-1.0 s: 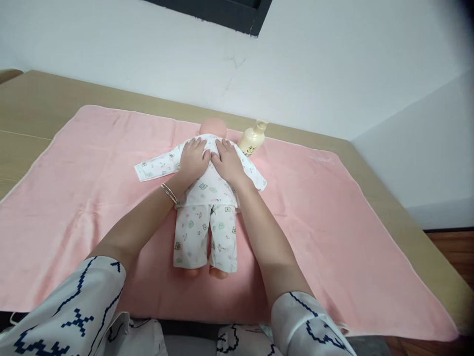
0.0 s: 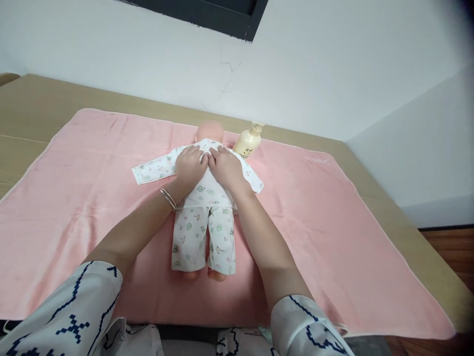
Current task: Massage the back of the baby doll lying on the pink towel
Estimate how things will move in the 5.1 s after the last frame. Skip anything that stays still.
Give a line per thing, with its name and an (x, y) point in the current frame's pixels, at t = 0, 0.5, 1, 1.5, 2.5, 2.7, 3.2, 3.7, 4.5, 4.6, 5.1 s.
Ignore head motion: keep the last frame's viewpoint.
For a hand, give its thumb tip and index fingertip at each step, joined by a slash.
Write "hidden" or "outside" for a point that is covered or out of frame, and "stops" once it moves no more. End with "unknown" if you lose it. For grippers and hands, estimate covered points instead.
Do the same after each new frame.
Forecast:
left hand: (205, 154)/(205, 155) (206, 153)/(206, 145) (205, 153)/(203, 145) (206, 154)/(207, 152) (205, 153)/(205, 144) (206, 153)/(208, 149) (206, 153)/(206, 145) (206, 153)/(207, 144) (207, 153)/(209, 144) (207, 153)/(209, 146) (207, 152)/(206, 144)
right hand: (211, 155)/(209, 152) (213, 155)/(214, 141) (212, 156)/(218, 144) (212, 156)/(213, 157) (212, 155)/(215, 141) (212, 154)/(214, 150) (212, 155)/(214, 144) stops

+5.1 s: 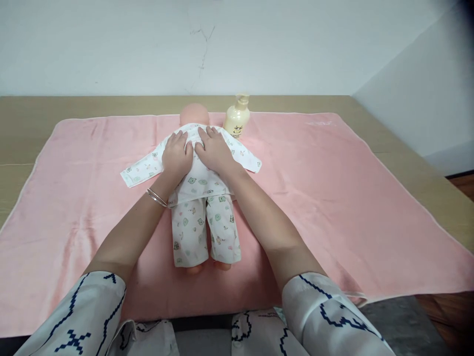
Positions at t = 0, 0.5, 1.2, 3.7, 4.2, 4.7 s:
right hand: (198, 143)/(199, 129) (197, 145)/(197, 129) (198, 144)/(196, 139) unknown

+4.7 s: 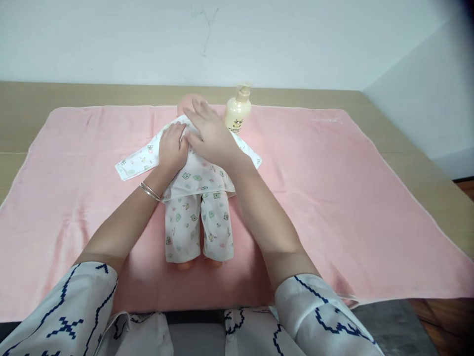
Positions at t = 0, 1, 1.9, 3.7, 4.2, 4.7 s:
right hand: (192, 131)/(183, 112) (234, 90)/(223, 88) (230, 104)/(232, 89) (87, 219)/(95, 93) (79, 306)/(53, 197) (196, 104)/(176, 62)

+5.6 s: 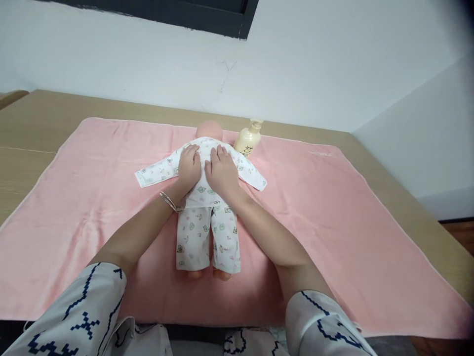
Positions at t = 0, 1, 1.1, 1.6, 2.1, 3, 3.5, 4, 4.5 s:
left hand: (195, 153)/(201, 147) (195, 154)/(201, 147) (196, 154)/(202, 147) (204, 154)/(203, 144) stops
right hand: (207, 160)/(212, 147) (211, 157)/(217, 144) (207, 162)/(211, 148) (216, 152)/(217, 148) (211, 155)/(213, 143) stops

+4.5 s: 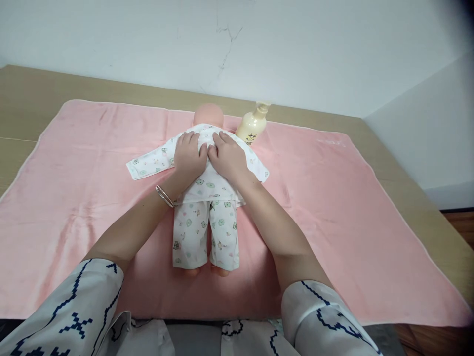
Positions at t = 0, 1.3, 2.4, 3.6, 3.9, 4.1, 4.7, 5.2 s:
right hand: (212, 146)/(213, 133) (213, 142)/(212, 129) (210, 147)/(215, 133) (214, 144)/(215, 149) (214, 144)/(212, 133) (214, 145)/(211, 131) (214, 144)/(212, 128) (215, 145)/(212, 148)

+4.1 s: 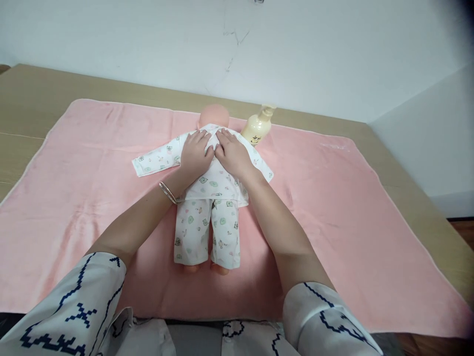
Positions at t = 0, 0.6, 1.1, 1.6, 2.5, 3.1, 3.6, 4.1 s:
left hand: (210, 146)/(213, 135) (211, 147)/(211, 132) (208, 148)/(210, 141) (210, 148)/(213, 139) (208, 148)/(211, 142) (206, 147)/(208, 138) (208, 146)/(207, 137) (203, 142)/(204, 130)
right hand: (219, 146)/(216, 132) (219, 145)/(217, 130) (220, 146)/(216, 150) (218, 146)/(213, 137) (215, 149)/(215, 144) (218, 148)/(214, 134) (218, 148)/(215, 134) (210, 152)/(206, 138)

